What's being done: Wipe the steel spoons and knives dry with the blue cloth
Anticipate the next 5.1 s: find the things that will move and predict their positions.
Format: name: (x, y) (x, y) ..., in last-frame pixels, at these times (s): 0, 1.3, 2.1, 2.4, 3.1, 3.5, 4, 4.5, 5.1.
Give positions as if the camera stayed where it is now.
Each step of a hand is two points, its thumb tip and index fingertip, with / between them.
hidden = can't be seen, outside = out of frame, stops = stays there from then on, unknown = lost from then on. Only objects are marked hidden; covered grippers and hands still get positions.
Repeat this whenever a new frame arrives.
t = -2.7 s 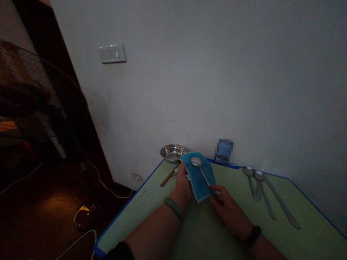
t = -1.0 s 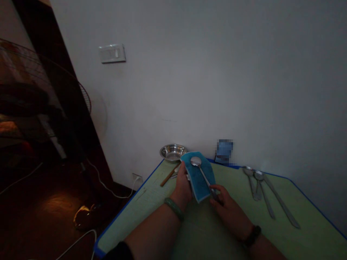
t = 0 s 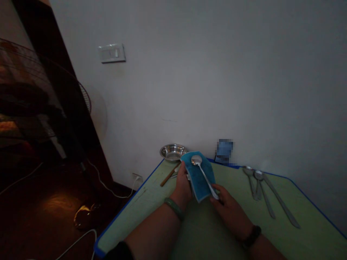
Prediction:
right hand: (213, 198)/(210, 185) (213, 197)/(209, 184) (216, 193)/(212, 181) (217, 192)/(213, 181) (216, 193)/(211, 183) (216, 193)/(211, 183) (215, 194)/(210, 183) stops

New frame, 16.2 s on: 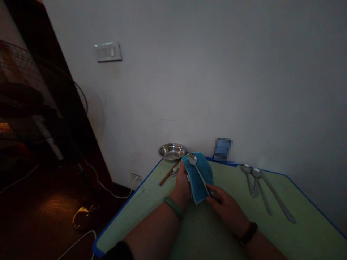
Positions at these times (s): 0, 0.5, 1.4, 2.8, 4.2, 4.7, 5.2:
right hand: (209, 198)/(206, 185) (212, 193)/(210, 182) (212, 193)/(206, 188) (211, 195)/(206, 189) (211, 193)/(213, 204) stops

